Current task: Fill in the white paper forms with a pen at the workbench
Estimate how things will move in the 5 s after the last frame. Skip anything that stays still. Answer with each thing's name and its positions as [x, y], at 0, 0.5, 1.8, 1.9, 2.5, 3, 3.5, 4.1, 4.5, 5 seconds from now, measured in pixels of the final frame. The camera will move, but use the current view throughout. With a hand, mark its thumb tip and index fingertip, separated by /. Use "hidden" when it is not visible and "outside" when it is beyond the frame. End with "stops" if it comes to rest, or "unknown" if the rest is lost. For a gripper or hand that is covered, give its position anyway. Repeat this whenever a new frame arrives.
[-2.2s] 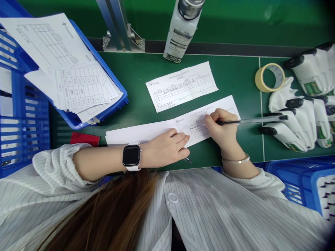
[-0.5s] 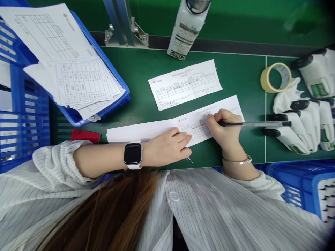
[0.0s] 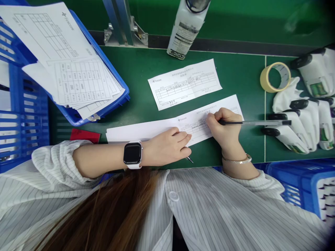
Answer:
clear pen with black grip: [250, 123] [251, 123] [251, 124] [251, 123] [257, 118] [259, 126] [257, 119] [254, 120] [257, 122] [261, 122]
right hand: [209, 115]/[219, 125] [209, 116]/[219, 125] [211, 115]/[219, 125] [210, 115]/[219, 125] [214, 114]/[224, 124] [217, 111]/[221, 118] [216, 111]/[226, 122] [213, 114]/[224, 124] [216, 113]/[227, 124] [218, 112]/[228, 124]

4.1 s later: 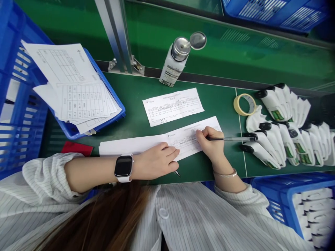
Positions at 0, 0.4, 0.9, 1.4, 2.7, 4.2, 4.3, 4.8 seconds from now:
clear pen with black grip: [228, 139] [231, 141] [233, 141] [231, 139] [230, 138] [238, 138] stops
right hand: [198, 132]/[207, 141] [200, 131]/[209, 141] [201, 131]/[210, 141] [200, 130]/[209, 140] [201, 131]/[210, 140] [208, 129]/[215, 139] [207, 129]/[214, 139] [205, 130]/[213, 139]

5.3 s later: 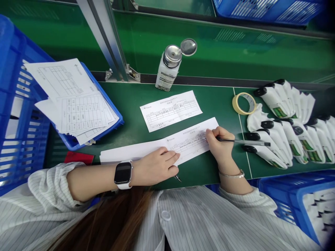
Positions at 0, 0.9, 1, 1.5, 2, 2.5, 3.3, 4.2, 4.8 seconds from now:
clear pen with black grip: [239, 142] [235, 139] [236, 139] [236, 139] [237, 140] [245, 138] [241, 135] [241, 135] [228, 165]
right hand: [207, 131]/[215, 141] [205, 131]/[214, 141] [205, 132]/[213, 141] [206, 132]/[215, 141] [207, 131]/[215, 141] [213, 128]/[221, 138] [210, 129]/[217, 138] [211, 128]/[219, 137] [202, 146]/[206, 146]

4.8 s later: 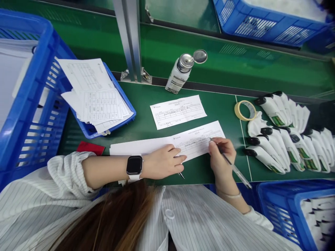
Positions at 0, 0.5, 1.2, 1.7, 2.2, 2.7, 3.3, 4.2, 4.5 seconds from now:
clear pen with black grip: [231, 164] [223, 166] [221, 165] [222, 166] [222, 166] [223, 165] stops
right hand: [207, 146]/[210, 146] [191, 152]/[201, 161] [192, 151]/[200, 162] [192, 152]/[201, 163] [192, 151]/[202, 163] stops

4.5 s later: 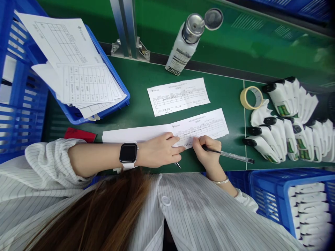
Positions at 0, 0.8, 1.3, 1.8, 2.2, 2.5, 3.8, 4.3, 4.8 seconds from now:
right hand: [194, 140]/[203, 151] [195, 140]/[204, 151] [195, 140]/[204, 151] [202, 138]/[207, 147] [196, 142]/[198, 147] [190, 142]/[199, 153] stops

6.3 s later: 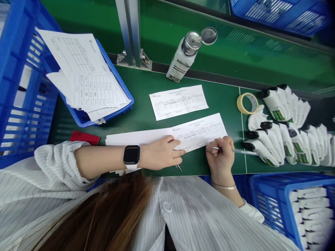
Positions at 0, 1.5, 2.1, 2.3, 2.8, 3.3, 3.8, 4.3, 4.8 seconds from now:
clear pen with black grip: [236, 151] [240, 164] [233, 160] [226, 158] [220, 162] [208, 158] [213, 161] [209, 170] [217, 182]
pad of white paper forms: [186, 135] [186, 135] [177, 140] [179, 140] [185, 140] [182, 142] [181, 145] [184, 143] [189, 145]
black pen cap: [179, 168] [179, 141] [155, 113] [174, 114] [198, 111] [181, 120] [176, 123] [165, 137] [165, 140]
left hand: [174, 159]/[175, 160] [178, 153]/[179, 148] [174, 114]/[175, 122] [184, 127]/[173, 123] [208, 131]/[196, 119] [197, 141]/[182, 129] [193, 140]/[179, 129] [181, 156]/[167, 145] [183, 156]/[168, 149]
right hand: [215, 139]/[222, 150] [223, 143]/[216, 147] [230, 145]/[228, 138] [223, 144]/[221, 138] [211, 149]/[212, 140] [203, 145]/[206, 141] [200, 149]/[205, 143] [193, 154]/[195, 149] [198, 163]/[207, 156]

